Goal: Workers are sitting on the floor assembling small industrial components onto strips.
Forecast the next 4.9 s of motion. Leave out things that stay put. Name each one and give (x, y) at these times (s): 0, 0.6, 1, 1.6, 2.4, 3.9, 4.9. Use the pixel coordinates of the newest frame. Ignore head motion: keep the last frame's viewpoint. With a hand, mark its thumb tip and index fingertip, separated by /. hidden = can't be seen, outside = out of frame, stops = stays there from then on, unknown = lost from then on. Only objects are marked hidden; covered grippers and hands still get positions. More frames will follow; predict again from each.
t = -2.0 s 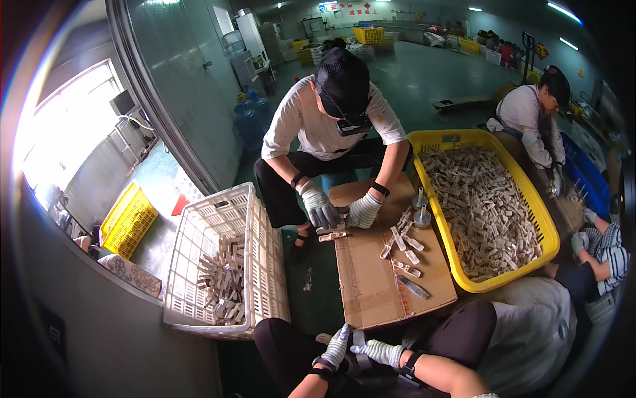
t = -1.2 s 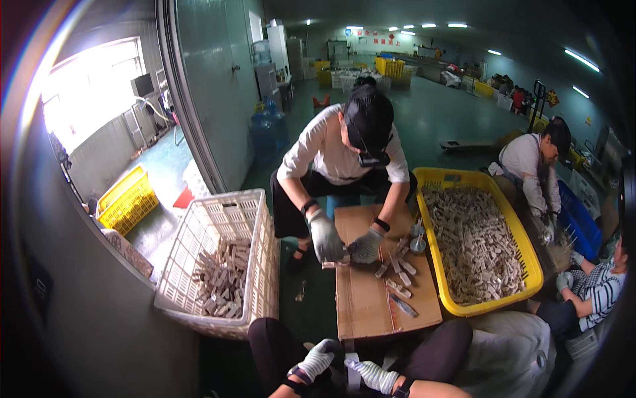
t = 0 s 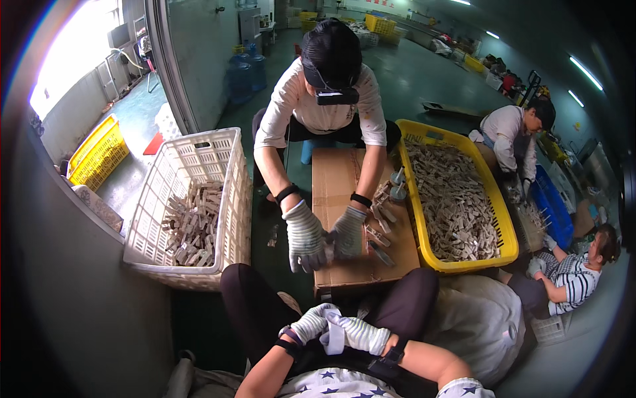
white tape roll: (334, 333) (341, 320) (335, 321) (336, 323) (333, 329) (347, 293) (334, 251)
flat metal blade: (384, 257) (381, 250) (353, 269) hidden hidden (377, 256) (377, 256)
left hand: (338, 319)/(339, 310) (333, 313)/(339, 298) (328, 316)/(336, 298) (337, 311)/(335, 299) (337, 317)/(336, 306) (335, 263)/(341, 257) (320, 205)/(304, 194)
right hand: (332, 316)/(323, 330) (382, 257)/(387, 251) (363, 274)/(361, 269) (341, 287)/(333, 280) (340, 288)/(328, 278) (350, 299)/(338, 297) (330, 272)/(328, 247)

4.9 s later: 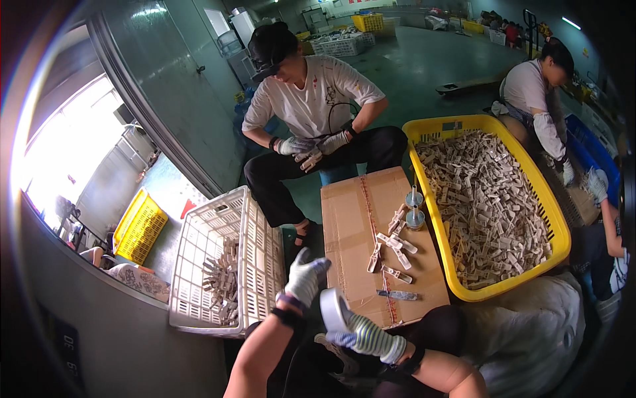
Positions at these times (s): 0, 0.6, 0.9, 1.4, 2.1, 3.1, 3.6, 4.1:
white tape roll: (335, 313) (348, 316) (347, 300) (336, 298) (348, 371) (350, 359) (346, 356) (341, 355)
left hand: (323, 261)/(310, 249) (322, 230)/(300, 223) (327, 226)/(307, 221) (325, 229)/(304, 230) (341, 327)/(340, 324) (339, 325)/(342, 322) (336, 324)/(344, 328) (341, 330)/(345, 331)
right hand: (329, 337)/(330, 309) (344, 342)/(335, 324) (347, 321)/(335, 308) (334, 320)/(330, 303) (344, 366)/(342, 374) (345, 355)/(342, 356) (341, 352)/(340, 353) (335, 352)/(339, 352)

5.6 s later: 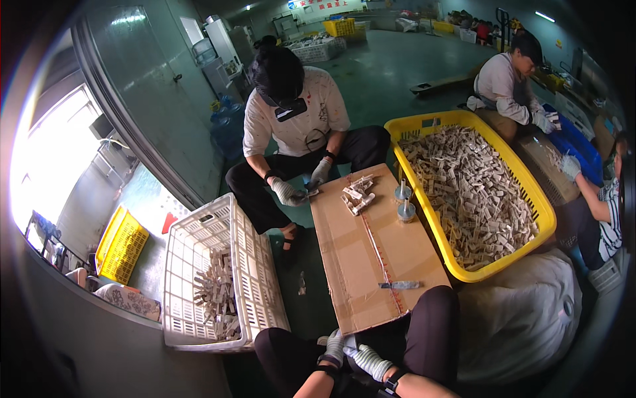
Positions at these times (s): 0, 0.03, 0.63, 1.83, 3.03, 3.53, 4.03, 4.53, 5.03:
white tape roll: (350, 350) (350, 350) (350, 349) (356, 351) (361, 349) (365, 346) (358, 351) (359, 355) (363, 350)
handful of beige clips: hidden hidden hidden hidden hidden hidden (438, 209) (457, 192) (375, 203)
left hand: (345, 326)/(347, 326) (345, 326)/(347, 325) (346, 326)/(349, 326) (355, 345)/(358, 339) (351, 358)/(359, 344) (355, 350)/(362, 339) (353, 356)/(359, 345) (351, 360)/(357, 345) (361, 364)/(359, 347)
right hand: (345, 348)/(346, 351) (345, 348)/(346, 351) (345, 348)/(347, 349) (349, 348)/(353, 343) (447, 231)/(455, 205) (440, 202)/(448, 199) (427, 222)/(434, 209) (446, 187)/(448, 166) (360, 203)/(366, 184)

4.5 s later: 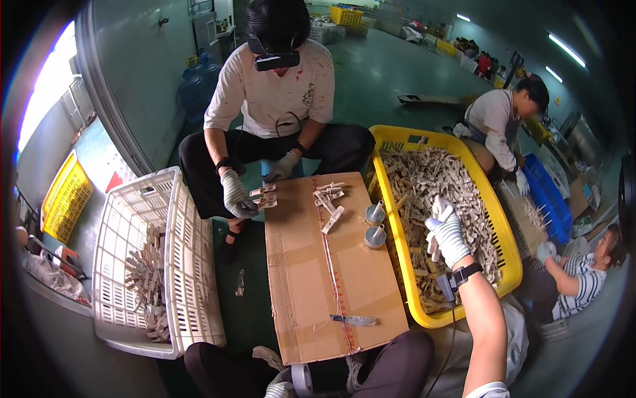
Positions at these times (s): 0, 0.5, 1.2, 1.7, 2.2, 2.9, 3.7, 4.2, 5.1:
handful of beige clips: (436, 227) (341, 215) (328, 216) (328, 216) (328, 216) (328, 216) hidden hidden hidden
handful of beige clips: hidden hidden hidden hidden (428, 253) (418, 210) (334, 252) stops
left hand: (293, 386)/(299, 369) (304, 390)/(301, 370) (305, 379)/(302, 371) (300, 381)/(296, 369) (300, 377)/(296, 364) (313, 383)/(302, 367) (314, 381)/(301, 365) (306, 381)/(297, 366) (302, 373)/(300, 367)
right hand: (430, 223)/(437, 200) (326, 214)/(338, 193) (424, 256)/(440, 234) (413, 266)/(421, 247) (425, 256)/(432, 256) (414, 215)/(415, 201) (356, 221)/(358, 206) (424, 295)/(435, 271) (431, 263)/(429, 262)

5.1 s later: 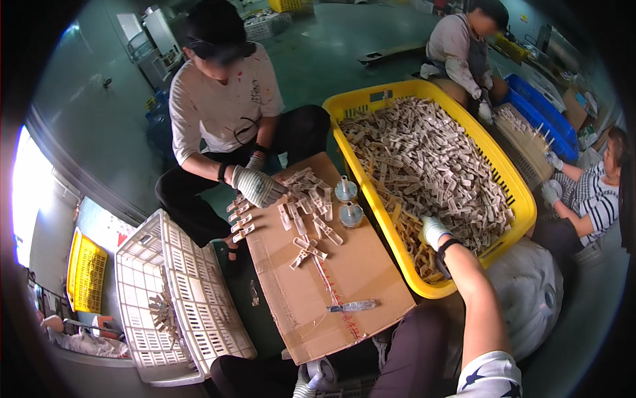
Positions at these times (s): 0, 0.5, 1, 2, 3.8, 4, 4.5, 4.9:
small metal oil can: (351, 215) (351, 215) (351, 215) (351, 215) (347, 207) (335, 192) (328, 191) (328, 191)
handful of beige clips: (425, 219) (422, 190) (323, 214) hidden (311, 236) (311, 236) hidden hidden
left hand: (316, 370)/(317, 363) (322, 374)/(318, 363) (325, 373)/(318, 361) (325, 377)/(316, 363) (329, 375)/(318, 364) (327, 376)/(314, 365) (326, 373)/(309, 357) (316, 381)/(296, 363)
right hand: (422, 220)/(421, 220) (416, 191)/(409, 180) (329, 205)/(321, 205) (297, 245)/(286, 231) (344, 202)/(346, 197) (336, 187)/(336, 180) (419, 236)/(424, 215) (406, 345)/(398, 344)

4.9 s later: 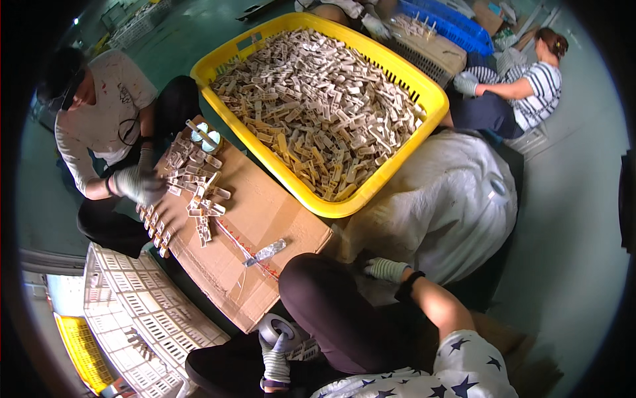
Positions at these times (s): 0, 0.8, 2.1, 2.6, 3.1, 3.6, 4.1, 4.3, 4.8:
white tape roll: (279, 332) (261, 340) (277, 333) (283, 328) (284, 328) (286, 325) stops
shiny metal oil can: hidden hidden hidden (390, 255) (436, 253) (294, 157) (258, 188) (288, 190) (278, 201)
small brassy metal oil can: hidden hidden hidden hidden (408, 267) (311, 193) (245, 177) (270, 165) (257, 176)
left hand: (286, 337)/(264, 324) (273, 340)/(260, 326) (283, 331)/(273, 322) (282, 328)/(273, 318) (281, 326)/(274, 316) (288, 322)/(276, 311) (292, 321)/(277, 310) stops
right hand: (371, 272)/(363, 273) (342, 246)/(342, 242) (357, 260)/(359, 254) (384, 265)/(390, 253) (429, 268)/(432, 248) (306, 213)/(294, 177) (250, 180)/(252, 180) (286, 198)/(280, 184) (266, 160)/(262, 157)

